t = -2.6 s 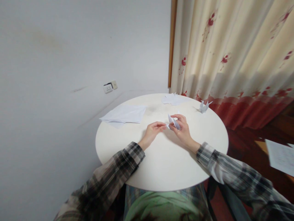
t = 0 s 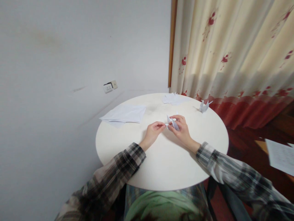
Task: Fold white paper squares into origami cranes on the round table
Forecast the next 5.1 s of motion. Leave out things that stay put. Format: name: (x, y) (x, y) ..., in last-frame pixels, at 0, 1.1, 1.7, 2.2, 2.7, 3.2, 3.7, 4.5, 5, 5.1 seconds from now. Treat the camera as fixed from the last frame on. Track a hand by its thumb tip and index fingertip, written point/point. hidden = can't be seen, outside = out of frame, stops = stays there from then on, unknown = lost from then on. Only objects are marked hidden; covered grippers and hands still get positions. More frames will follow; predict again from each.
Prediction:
left hand: (166, 127)/(165, 126) (167, 128)/(167, 128) (165, 126)/(165, 126) (166, 126)/(166, 126) (166, 126)/(166, 126) (165, 126)/(165, 127) (165, 126)/(165, 127) (164, 125)/(164, 127) (161, 123)/(161, 122) (160, 123)/(160, 123)
right hand: (169, 126)/(169, 125) (169, 125)/(169, 125) (169, 125)/(169, 126) (168, 126)/(169, 127) (168, 126)/(167, 126) (168, 126)/(167, 127) (169, 126)/(169, 128) (169, 126)/(168, 126) (181, 119)/(174, 120) (181, 119)/(175, 119)

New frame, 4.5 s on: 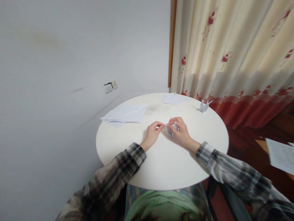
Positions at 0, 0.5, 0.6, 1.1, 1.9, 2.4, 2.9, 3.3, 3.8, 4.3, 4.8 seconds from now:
white origami paper crane: (171, 128) (170, 127) (170, 127) (169, 127) (165, 126) (165, 126) (165, 126) (165, 126) (163, 124) (163, 123) (165, 126)
left hand: (164, 125)/(164, 127) (161, 123)/(161, 122) (160, 123)/(160, 123) (165, 130)/(164, 126) (163, 125)/(162, 124) (164, 126)/(162, 126) (165, 127)/(163, 126) (165, 127)/(163, 127) (163, 125)/(161, 124) (158, 124)/(159, 120) (160, 127)/(163, 124)
right hand: (169, 126)/(168, 126) (181, 119)/(174, 120) (181, 119)/(175, 119) (176, 123)/(177, 117) (170, 126)/(174, 117) (171, 125)/(171, 118) (170, 126)/(167, 125) (169, 129)/(168, 129) (168, 129)/(165, 127) (166, 128)/(168, 124) (167, 128)/(164, 129)

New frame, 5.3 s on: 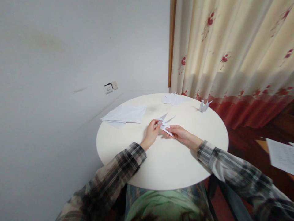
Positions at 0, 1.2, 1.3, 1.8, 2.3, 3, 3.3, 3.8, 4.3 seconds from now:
left hand: (160, 124)/(161, 123) (162, 128)/(165, 125) (162, 128)/(166, 126) (161, 127)/(165, 126) (161, 127)/(165, 127) (162, 129)/(165, 129) (163, 130)/(166, 130) (163, 128)/(167, 129) (163, 127)/(165, 130)
right hand: (166, 129)/(163, 131) (167, 129)/(165, 128) (166, 129)/(165, 129) (167, 127)/(166, 130) (166, 128)/(165, 130) (170, 131)/(168, 132) (170, 130)/(166, 130) (170, 128)/(166, 127) (171, 128)/(167, 126)

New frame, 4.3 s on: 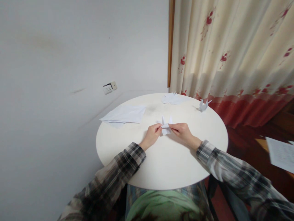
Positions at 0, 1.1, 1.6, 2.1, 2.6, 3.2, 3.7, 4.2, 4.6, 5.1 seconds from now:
left hand: (162, 128)/(164, 131) (160, 132)/(163, 133) (166, 135)/(165, 133) (166, 132)/(164, 132) (164, 130)/(162, 129) (161, 132)/(162, 131) (161, 131)/(163, 131) (161, 132)/(163, 132) (164, 133)/(163, 132) (165, 133)/(163, 132)
right hand: (170, 128)/(167, 127) (173, 132)/(170, 131) (173, 133)/(169, 132) (172, 133)/(169, 132) (170, 127)/(170, 134) (168, 130)/(169, 135) (170, 129)/(170, 132) (170, 131)/(170, 133) (170, 132)/(171, 134) (170, 134)/(171, 135)

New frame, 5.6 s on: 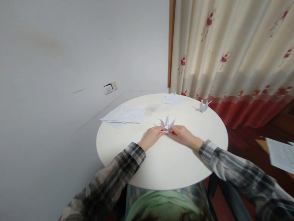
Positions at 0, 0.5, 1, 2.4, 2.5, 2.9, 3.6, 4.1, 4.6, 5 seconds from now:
left hand: (166, 133)/(165, 132) (163, 133)/(167, 130) (163, 133)/(167, 131) (167, 132)/(167, 133) (163, 127)/(163, 129) (159, 127)/(158, 124) (163, 128)/(161, 125) (163, 128)/(162, 129) (162, 129)/(161, 127) (156, 133)/(160, 126)
right hand: (170, 133)/(171, 135) (171, 133)/(171, 135) (173, 134)/(170, 136) (171, 135)/(171, 136) (171, 135)/(171, 136) (171, 135)/(171, 137) (172, 135)/(172, 137) (172, 128)/(171, 126) (176, 130)/(174, 131) (174, 126)/(173, 123)

